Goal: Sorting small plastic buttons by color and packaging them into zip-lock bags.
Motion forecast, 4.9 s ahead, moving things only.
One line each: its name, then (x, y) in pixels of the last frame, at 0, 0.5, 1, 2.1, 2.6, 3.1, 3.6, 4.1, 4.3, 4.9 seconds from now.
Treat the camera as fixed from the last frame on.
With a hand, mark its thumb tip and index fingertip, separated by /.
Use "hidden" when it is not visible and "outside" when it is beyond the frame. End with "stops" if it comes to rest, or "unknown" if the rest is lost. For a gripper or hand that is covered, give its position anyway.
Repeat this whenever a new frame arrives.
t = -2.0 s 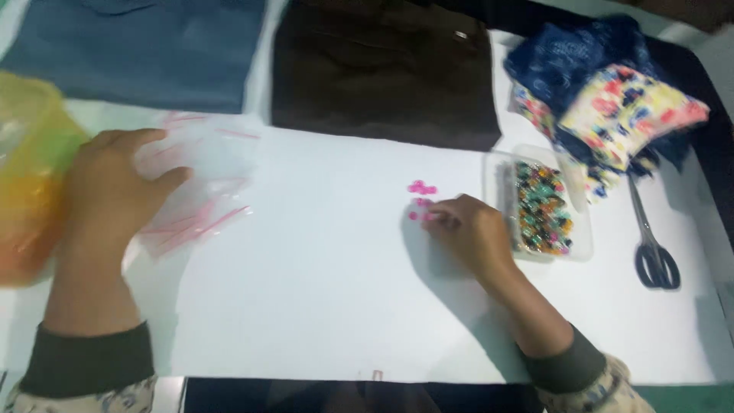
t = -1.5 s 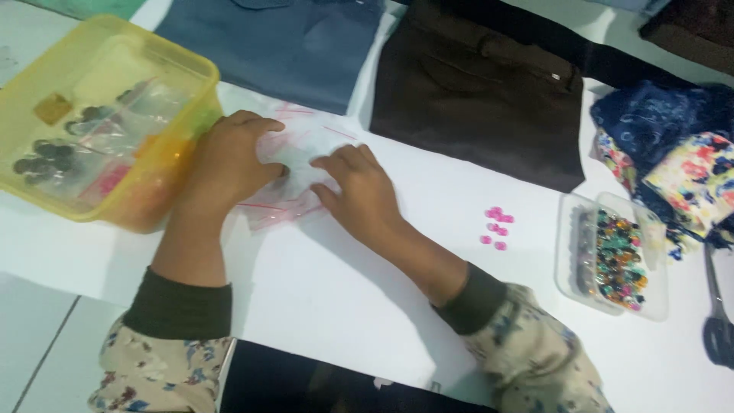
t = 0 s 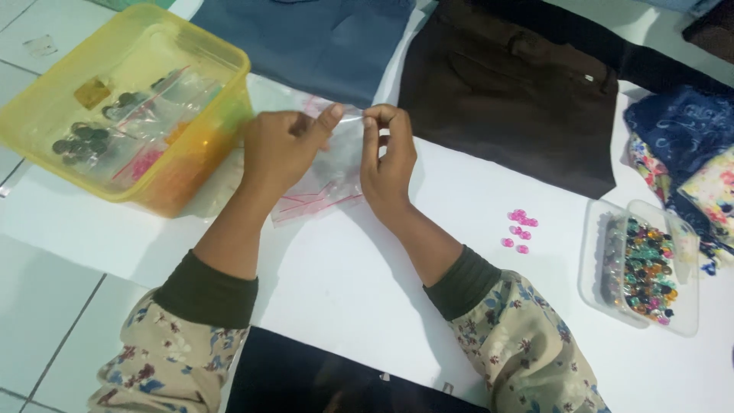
small clear zip-lock bag: (346, 132) (408, 180) (482, 236) (472, 237) (470, 234) (477, 239) stops
pink button: (522, 249) (522, 249) (522, 249) (522, 249) (518, 248) (527, 246) (521, 240) (461, 244) stops
left hand: (343, 107)/(326, 143) (402, 174)/(399, 181) (481, 229)/(479, 230) (486, 257)/(506, 225) (486, 251)/(505, 220) (490, 256)/(507, 224) (494, 261)/(510, 230) stops
right hand: (375, 118)/(367, 114) (435, 194)/(453, 160) (503, 234)/(500, 233) (544, 232)/(547, 226) (525, 251)/(524, 244) (524, 247)/(532, 244) (527, 243)/(528, 238) (514, 243)/(515, 236) stops

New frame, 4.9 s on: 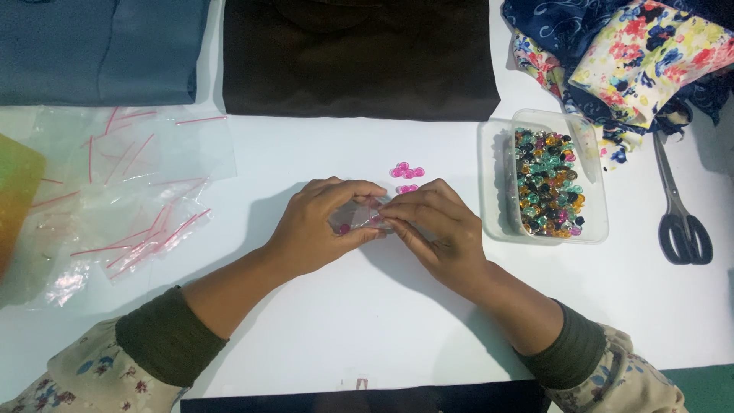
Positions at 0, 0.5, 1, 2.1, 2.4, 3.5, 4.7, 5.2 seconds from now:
small clear zip-lock bag: (359, 216) (354, 213) (356, 214) (357, 216) (356, 219) (357, 223) (356, 202) (348, 198)
pink button: (412, 188) hidden hidden (417, 189) (416, 191) (394, 203) (379, 205) hidden
left hand: (380, 233)/(381, 196) (375, 229)/(376, 192) (375, 231)/(377, 193) (375, 234)/(378, 195) (375, 236)/(379, 197) (372, 245)/(383, 205) (371, 218)/(373, 180) (373, 213)/(369, 177)
right hand: (383, 216)/(377, 210) (410, 198)/(409, 187) (411, 195)/(410, 189) (422, 192)/(419, 182) (420, 194)/(415, 184) (398, 206)/(397, 200) (380, 208)/(380, 201) (406, 181)/(401, 161)

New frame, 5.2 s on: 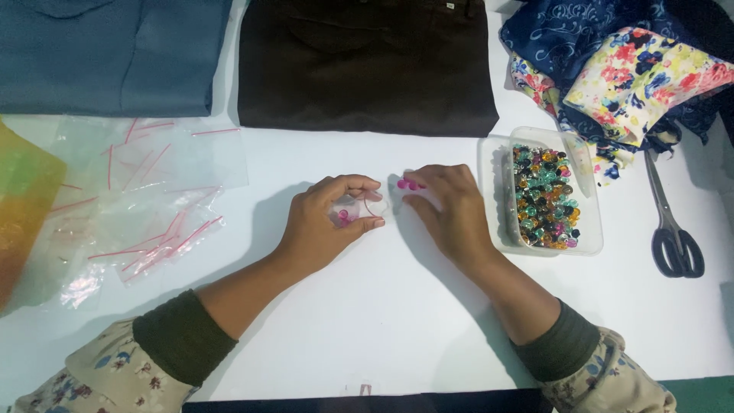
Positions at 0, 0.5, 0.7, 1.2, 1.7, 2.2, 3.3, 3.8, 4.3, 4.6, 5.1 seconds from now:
small clear zip-lock bag: (357, 208) (364, 207) (365, 206) (355, 207) (357, 204) (354, 203) (337, 198) (255, 192) (29, 269) outside outside
pink button: (421, 185) (397, 187) hidden hidden hidden hidden hidden hidden hidden hidden hidden
left hand: (380, 223)/(377, 188) (386, 222)/(376, 188) (383, 222)/(377, 186) (381, 217)/(373, 184) (383, 217)/(373, 183) (379, 215)/(370, 182) (369, 208)/(352, 177) (258, 208)/(218, 147) (48, 264)/(35, 249) outside outside
right hand: (411, 193)/(406, 174) (396, 196)/(398, 179) (399, 189)/(400, 171) (409, 191)/(406, 169) (406, 171)/(396, 155) (401, 180)/(394, 159) (355, 188)/(356, 169) (280, 187)/(279, 172) outside outside outside

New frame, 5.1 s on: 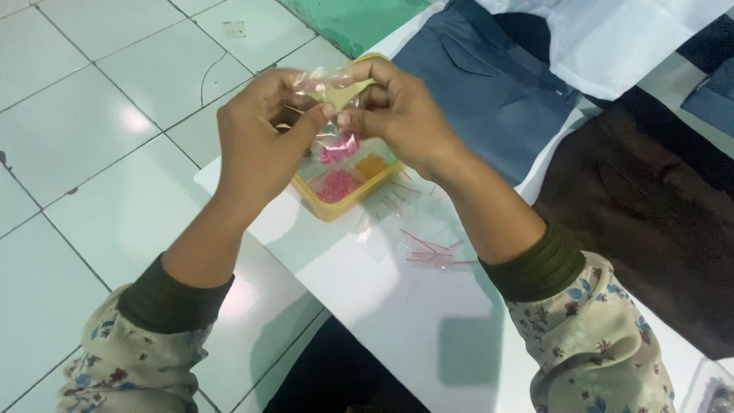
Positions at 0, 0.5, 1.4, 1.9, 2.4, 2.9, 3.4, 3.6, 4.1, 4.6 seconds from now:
small clear zip-lock bag: (331, 115) (328, 156) hidden hidden hidden hidden hidden hidden hidden hidden
left hand: (328, 108)/(316, 87) (314, 169)/(308, 177) outside outside outside outside outside outside outside outside
right hand: (339, 118)/(340, 86) (334, 175)/(339, 158) outside outside outside outside outside outside outside outside

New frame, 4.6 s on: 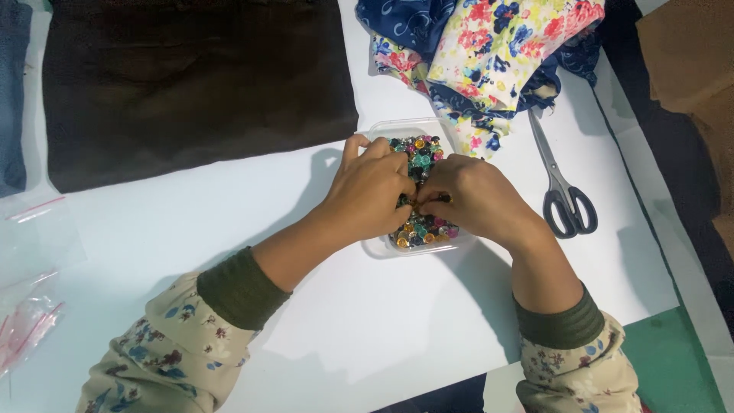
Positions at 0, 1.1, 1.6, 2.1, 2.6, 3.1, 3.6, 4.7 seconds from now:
amber button: hidden (293, 251) (248, 226) stops
left hand: (405, 207)/(405, 199) (231, 238)/(224, 233) (232, 233)/(222, 227) (277, 246)/(273, 209) (391, 192)/(394, 197) (397, 192)/(395, 195) (322, 233)/(321, 226) (230, 259)/(222, 227)
right hand: (422, 212)/(420, 200) (289, 254)/(286, 254) (251, 225)/(244, 217) (327, 213)/(314, 199) (411, 231)/(408, 211) (411, 224)/(411, 207) (388, 189)/(389, 191) (246, 252)/(236, 247)

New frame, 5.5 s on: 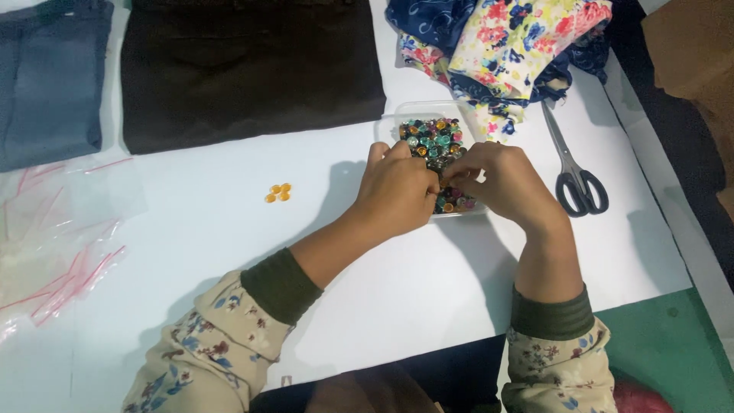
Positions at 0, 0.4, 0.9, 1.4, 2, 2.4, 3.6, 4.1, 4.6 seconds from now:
left hand: (428, 194)/(430, 196) (423, 189)/(423, 191) (426, 189)/(428, 191) (363, 200)/(364, 193) (267, 211)/(265, 208) (257, 206)/(256, 197) (451, 176)/(460, 167) (448, 171)/(453, 164) (448, 172)/(451, 163)
right hand: (457, 183)/(442, 167) (447, 189)/(443, 172) (449, 188)/(444, 175) (395, 171)/(395, 175) (287, 210)/(282, 197) (291, 210)/(281, 203) (479, 184)/(474, 174) (474, 169)/(469, 161) (475, 174)/(471, 165)

